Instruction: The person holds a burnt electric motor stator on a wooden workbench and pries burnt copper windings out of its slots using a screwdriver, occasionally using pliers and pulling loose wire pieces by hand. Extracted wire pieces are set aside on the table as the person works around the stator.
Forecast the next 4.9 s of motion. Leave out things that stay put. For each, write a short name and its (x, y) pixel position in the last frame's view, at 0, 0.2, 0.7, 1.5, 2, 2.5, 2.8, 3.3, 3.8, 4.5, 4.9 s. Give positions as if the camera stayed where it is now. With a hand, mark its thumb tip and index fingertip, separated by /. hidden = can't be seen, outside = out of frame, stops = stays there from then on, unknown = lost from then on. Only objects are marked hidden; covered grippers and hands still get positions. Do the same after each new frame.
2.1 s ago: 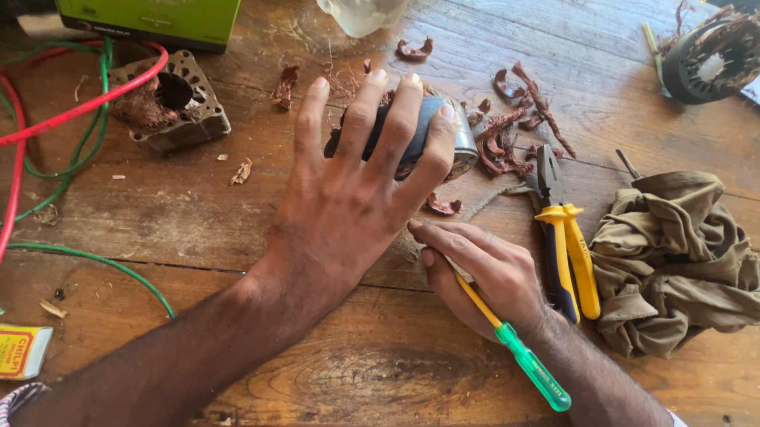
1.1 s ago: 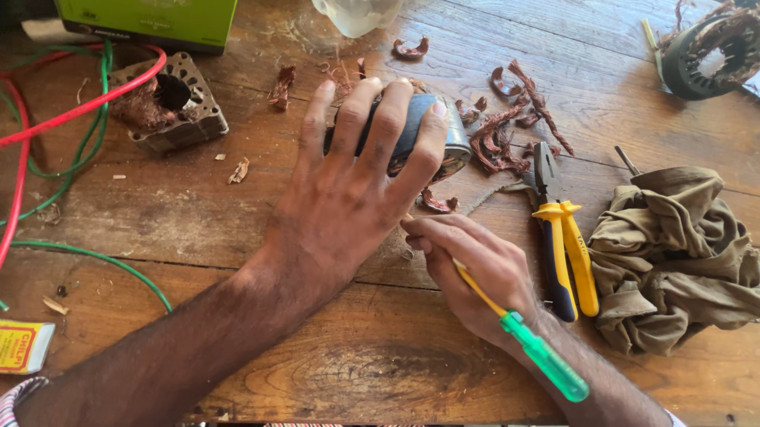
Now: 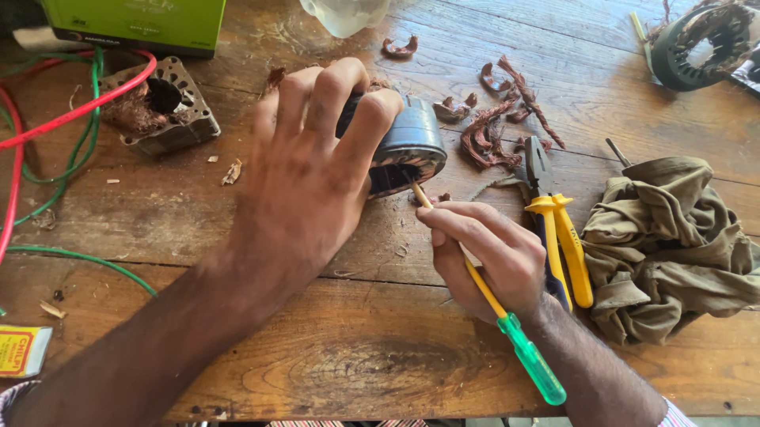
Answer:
black cylindrical motor stator: (386, 140) (380, 138) (364, 142) (351, 135) (353, 136) (371, 132) (379, 141) (382, 137) (381, 136) (347, 132) (342, 129)
screwdriver with green handle and yellow shaft: (490, 299) (489, 304) (474, 304) (457, 299) (456, 297) (462, 299) (462, 283) (477, 277) (502, 229) (462, 296) (455, 287)
left hand: (359, 158)/(387, 107) (395, 186)/(431, 194) (313, 175)/(332, 161) (348, 178)/(336, 169) (359, 177)/(345, 169) (332, 173)/(335, 157) (347, 181)/(353, 148) (369, 187)/(373, 167) (362, 178)/(366, 151) (333, 189)/(355, 153) (339, 201)/(346, 164)
right hand: (445, 232)/(427, 209) (440, 231)/(429, 211) (424, 240)/(412, 219) (413, 241)/(399, 224) (412, 242)/(398, 224) (411, 237)/(409, 220) (416, 241)/(408, 219) (424, 228)/(410, 208) (453, 195)/(428, 186) (415, 243)/(406, 227) (414, 237)/(406, 220)

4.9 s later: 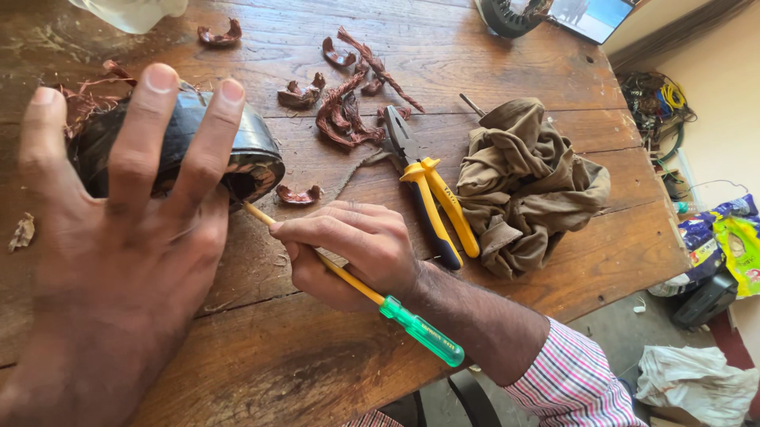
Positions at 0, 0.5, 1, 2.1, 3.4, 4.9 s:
black cylindrical motor stator: (180, 145) (187, 141) (182, 144) (213, 151) (234, 144) (227, 147)
screwdriver with green handle and yellow shaft: (354, 282) (354, 275) (353, 277) (350, 281) (373, 209) (349, 300)
left hand: (205, 226)/(199, 183) (207, 207)/(196, 195) (181, 230)/(173, 191) (209, 217)/(216, 162) (208, 192)/(211, 149) (225, 208)/(232, 197)
right hand: (300, 242)/(281, 229) (300, 236)/(281, 221) (298, 236)/(279, 222) (304, 250)/(277, 229) (322, 188)/(300, 190) (292, 262)/(265, 248)

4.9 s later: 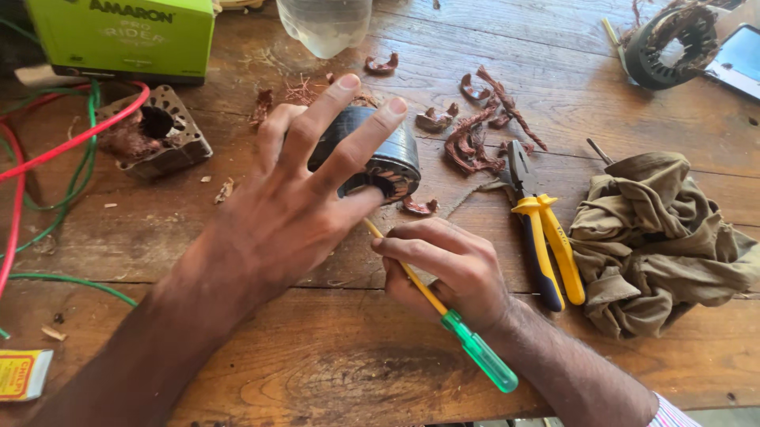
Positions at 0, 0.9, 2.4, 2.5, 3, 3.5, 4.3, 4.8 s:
black cylindrical motor stator: (363, 152) (340, 150) (351, 151) (354, 151) (371, 150) stops
screwdriver with green handle and yellow shaft: (439, 307) (411, 291) (431, 294) (445, 295) (446, 309) (445, 314) (449, 321) (455, 311)
left hand: (350, 201)/(357, 193) (325, 209)/(320, 182) (343, 211)/(337, 166) (330, 207)/(341, 163) (355, 194)/(370, 149) (361, 192)/(366, 155) (366, 192)/(360, 167) (370, 197)/(365, 171)
right hand: (393, 260)/(378, 241) (376, 250)/(360, 229) (396, 247)/(382, 227) (405, 251)/(394, 233) (402, 262)/(387, 246) (396, 261)/(376, 228) (401, 263)/(380, 236) (400, 260)/(379, 229)

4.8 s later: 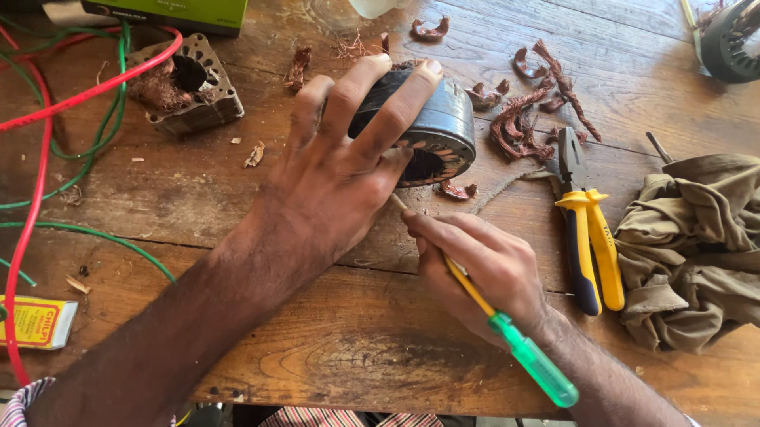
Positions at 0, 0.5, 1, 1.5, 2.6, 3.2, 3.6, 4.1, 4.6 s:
black cylindrical motor stator: (413, 125) (414, 123) (412, 123) (377, 119) (379, 119) (380, 123) (387, 123) (392, 123) (399, 124)
screwdriver with green handle and yellow shaft: (482, 302) (471, 315) (502, 290) (471, 279) (472, 280) (477, 282) (485, 288) (466, 285) (457, 268)
left hand: (401, 175)/(399, 146) (401, 175)/(405, 147) (401, 171)/(411, 137) (363, 178)/(395, 148) (364, 174)/(381, 142) (368, 190)/(354, 149) (368, 158)/(370, 135) (372, 160)/(389, 132) (378, 133)/(378, 113)
right hand: (427, 244)/(410, 210) (420, 243)/(401, 214) (463, 223)/(451, 198) (441, 228)/(429, 200) (442, 232)/(428, 205) (443, 233)/(431, 204) (452, 229)/(437, 205) (422, 235)/(422, 216) (421, 229)/(419, 204)

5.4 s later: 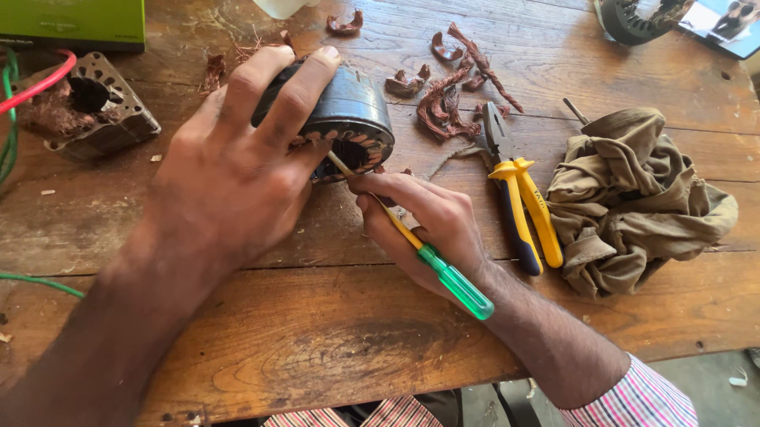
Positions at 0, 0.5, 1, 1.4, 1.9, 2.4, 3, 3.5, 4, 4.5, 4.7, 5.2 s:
black cylindrical motor stator: (327, 121) (333, 120) (334, 120) (342, 119) (339, 118) (342, 117) (318, 119) (323, 116) (319, 114) (324, 117) (319, 115) (318, 114)
screwdriver with green handle and yellow shaft: (411, 236) (439, 209) (444, 198) (431, 238) (453, 191) (458, 180) (433, 184) (433, 166) (431, 178) (451, 217) (456, 228) (448, 228)
left hand: (316, 160)/(332, 123) (317, 182)/(338, 122) (317, 185)/(336, 128) (318, 182)/(345, 120) (317, 178)/(349, 122) (321, 178)/(347, 125) (309, 187)/(321, 129) (307, 179)/(324, 135) (319, 179)/(303, 145) (300, 162)/(293, 143) (307, 164)/(303, 145) (329, 165)/(306, 137)
right hand: (368, 205)/(356, 180) (391, 175)/(372, 170) (406, 171)/(388, 170) (384, 203)/(386, 187) (408, 177)/(382, 188) (420, 167)/(388, 184) (396, 174)/(368, 191) (408, 154)/(374, 183) (390, 163)/(373, 185) (406, 189)/(398, 190) (415, 190)/(404, 197) (402, 188)/(402, 198)

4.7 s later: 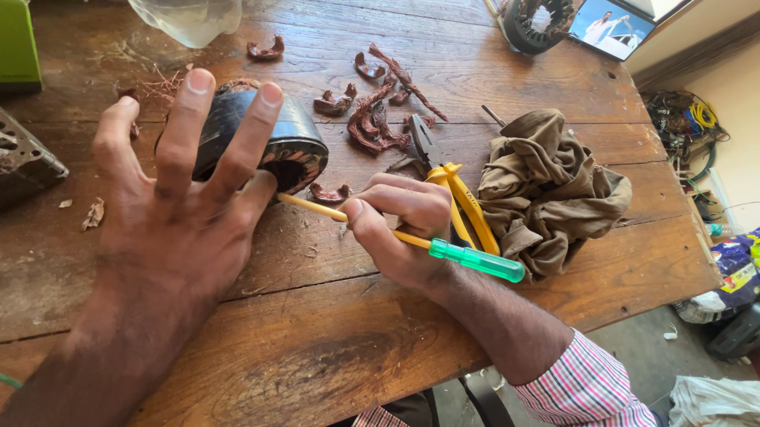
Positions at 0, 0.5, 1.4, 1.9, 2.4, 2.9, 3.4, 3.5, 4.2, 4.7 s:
black cylindrical motor stator: (252, 140) (250, 140) (213, 119) (217, 127) (222, 127) (226, 126) (221, 129) (218, 129) (217, 131) (207, 132)
screwdriver with green handle and yellow shaft: (401, 236) (394, 237) (394, 224) (390, 226) (396, 221) (398, 222) (396, 227) (397, 226) (400, 229) (411, 262)
left hand: (245, 191)/(238, 172) (269, 189)/(241, 164) (180, 197)/(235, 147) (154, 207)/(199, 156) (173, 199)/(218, 149) (199, 184)/(205, 148) (222, 176)/(208, 148) (229, 171)/(219, 144) (214, 162)/(196, 166) (212, 173)/(211, 147)
right hand: (357, 205)/(348, 212) (344, 205)/(345, 214) (345, 188)/(348, 197) (341, 191)/(343, 199) (345, 183)/(347, 191) (346, 185)/(348, 192) (344, 188)/(344, 196) (346, 188)/(345, 193) (346, 186)/(341, 188) (359, 223)/(356, 209)

